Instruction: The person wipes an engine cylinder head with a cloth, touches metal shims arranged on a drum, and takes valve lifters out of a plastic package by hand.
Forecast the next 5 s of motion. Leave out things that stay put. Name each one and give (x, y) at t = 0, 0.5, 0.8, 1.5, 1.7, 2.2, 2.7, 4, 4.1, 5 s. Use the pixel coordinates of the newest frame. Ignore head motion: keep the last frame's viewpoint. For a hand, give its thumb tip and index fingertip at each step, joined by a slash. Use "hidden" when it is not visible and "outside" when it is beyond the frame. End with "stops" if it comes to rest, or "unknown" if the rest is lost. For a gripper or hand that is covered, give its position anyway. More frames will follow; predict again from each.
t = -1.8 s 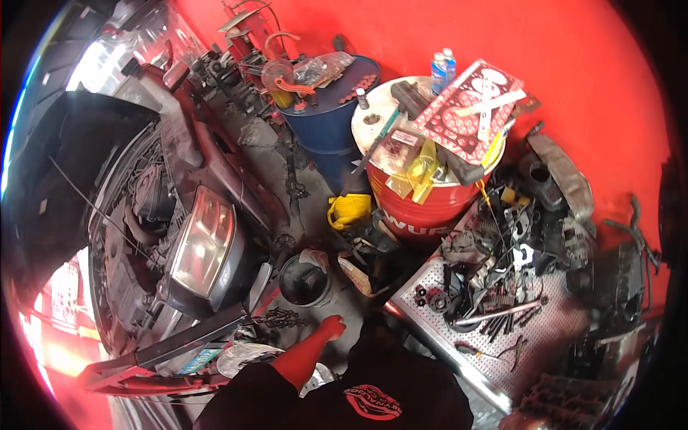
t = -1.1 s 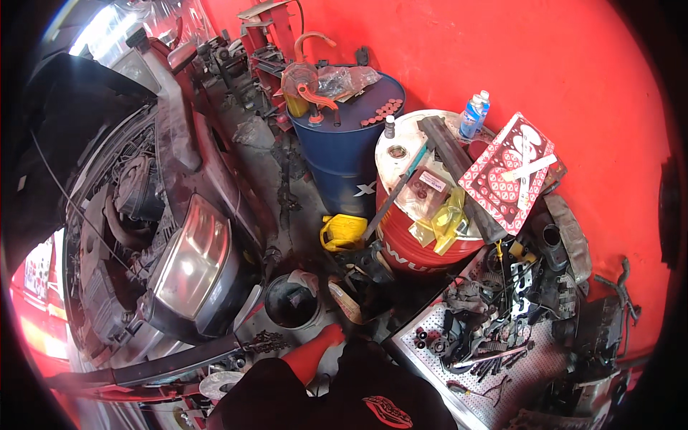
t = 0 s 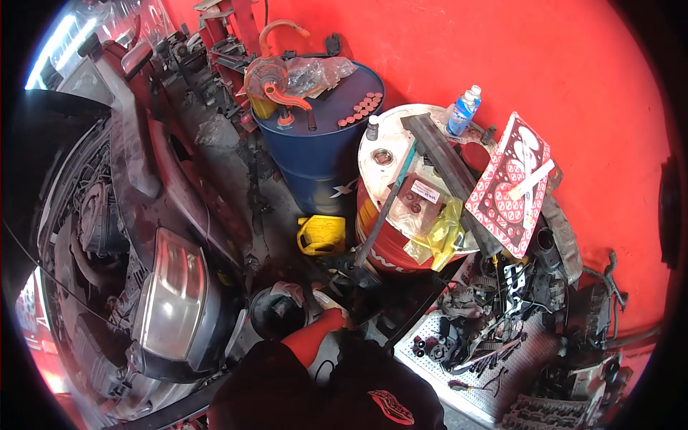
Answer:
small grey cloth: hidden hidden (472, 393) (450, 339) (446, 278) (424, 235) (422, 244) (417, 245) stops
left hand: (337, 322)/(337, 322) (340, 325)/(337, 323) (353, 325)/(351, 324) (433, 341)/(443, 330) (421, 303)/(430, 284) (344, 164)/(338, 139) (345, 141)/(341, 123) (360, 111)/(366, 99) (361, 111)/(367, 101) (342, 107)/(342, 108)
right hand: (472, 389)/(473, 389) (468, 389)/(466, 391) (468, 387)/(467, 386) (454, 323)/(454, 316) (435, 277)/(443, 264) (417, 237)/(425, 218) (414, 244)/(424, 224) (409, 246)/(421, 224) stops

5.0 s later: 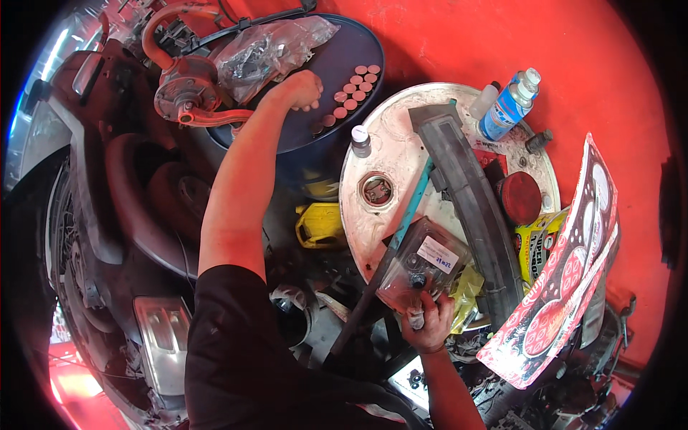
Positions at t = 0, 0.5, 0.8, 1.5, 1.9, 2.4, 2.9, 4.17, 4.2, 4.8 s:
left hand: (317, 93)/(319, 93) (312, 101)/(318, 97) (312, 109)/(316, 107) (336, 115)/(330, 112) (331, 109)/(334, 105) (304, 135)/(294, 116) (287, 121)/(273, 105) (317, 136)/(319, 115) (320, 135)/(320, 114) (346, 123)/(343, 100)

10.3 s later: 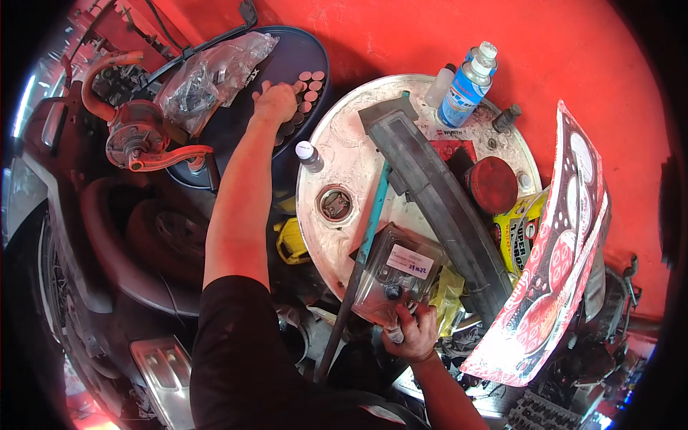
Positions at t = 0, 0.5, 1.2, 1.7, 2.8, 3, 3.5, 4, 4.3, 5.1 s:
small grey cloth: (394, 333) (395, 334) (395, 335) (396, 334) (395, 334) (395, 334) (395, 333) (392, 333) (391, 332) (480, 390)
left hand: (290, 101)/(302, 88) (291, 105)/(298, 84) (283, 111)/(295, 98) (267, 120)/(282, 106) (289, 127)/(290, 103) (285, 109)/(279, 95) (293, 104)/(288, 103) (256, 116)/(240, 101) (255, 274)/(237, 253) outside/(449, 429)
right hand: (386, 326)/(397, 307) (386, 326)/(397, 307) (385, 328)/(397, 306) (386, 328)/(399, 306) (386, 327)/(399, 304) (387, 327)/(399, 304) (387, 326)/(400, 303) (385, 324)/(397, 303) (382, 321)/(397, 298) (470, 380)/(470, 374)

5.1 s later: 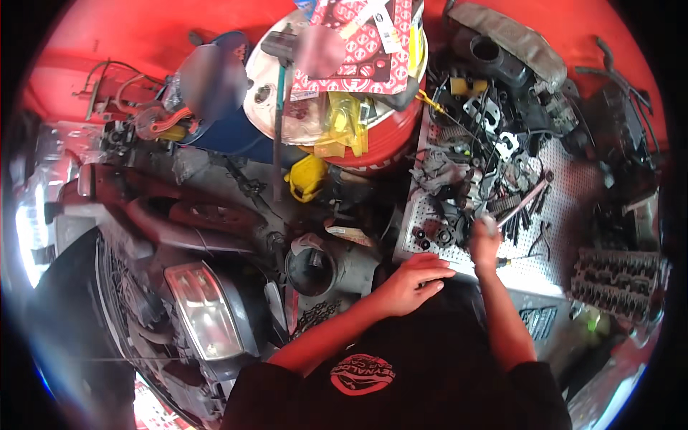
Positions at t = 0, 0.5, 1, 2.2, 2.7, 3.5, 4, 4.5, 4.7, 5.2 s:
small grey cloth: (488, 225) (537, 247) stops
metal valve lifter with dark top: (425, 244) (425, 244) (425, 244) (425, 244) (424, 244) (472, 281) (479, 285) (468, 288) (463, 285) (438, 267)
metal valve lifter with shiny top: (419, 234) (419, 234) (419, 234) (419, 234) (419, 234) (419, 234) (419, 234) (416, 229) (423, 238) (418, 251)
left hand: (434, 279)/(447, 264) (322, 145)/(301, 118) (323, 127)/(300, 94) (308, 112)/(303, 91) (312, 133)/(303, 103) (465, 284)/(469, 260) (467, 289)/(462, 270) (414, 235)/(412, 219) (416, 237)/(423, 232) (404, 243)/(429, 246)
right hand: (477, 222)/(477, 217) (551, 249)/(553, 250) (497, 295)/(503, 299) (476, 277)/(480, 273) (420, 254)/(420, 247) (478, 278)/(469, 277) (483, 281)/(475, 282) (470, 289)/(466, 292) (465, 288)/(461, 290) (438, 273)/(438, 274)

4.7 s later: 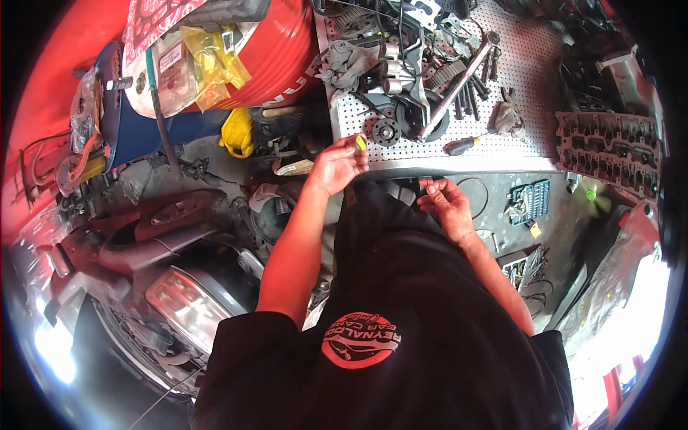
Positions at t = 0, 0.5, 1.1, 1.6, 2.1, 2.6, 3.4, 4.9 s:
metal valve lifter with dark top: (426, 184) (386, 172) (374, 171) (379, 169) (380, 166) (376, 162) (371, 155) (371, 155)
metal valve lifter with shiny top: (360, 144) (348, 162) (352, 163) (363, 160) (366, 154) (350, 151) (358, 146) (359, 147)
left hand: (352, 146)/(360, 138) (330, 160)/(362, 152) (338, 158)/(368, 155) (350, 152)/(380, 150) (352, 148)/(377, 147) (346, 148)/(353, 141) (358, 154)/(358, 140) (372, 50)/(366, 48)
right hand: (431, 186)/(428, 189) (391, 178)/(391, 179) (386, 165)/(375, 167) (392, 158)/(378, 164) (394, 161)/(382, 163) (374, 164)/(377, 160) (416, 175)/(420, 163) (470, 143)/(468, 142)

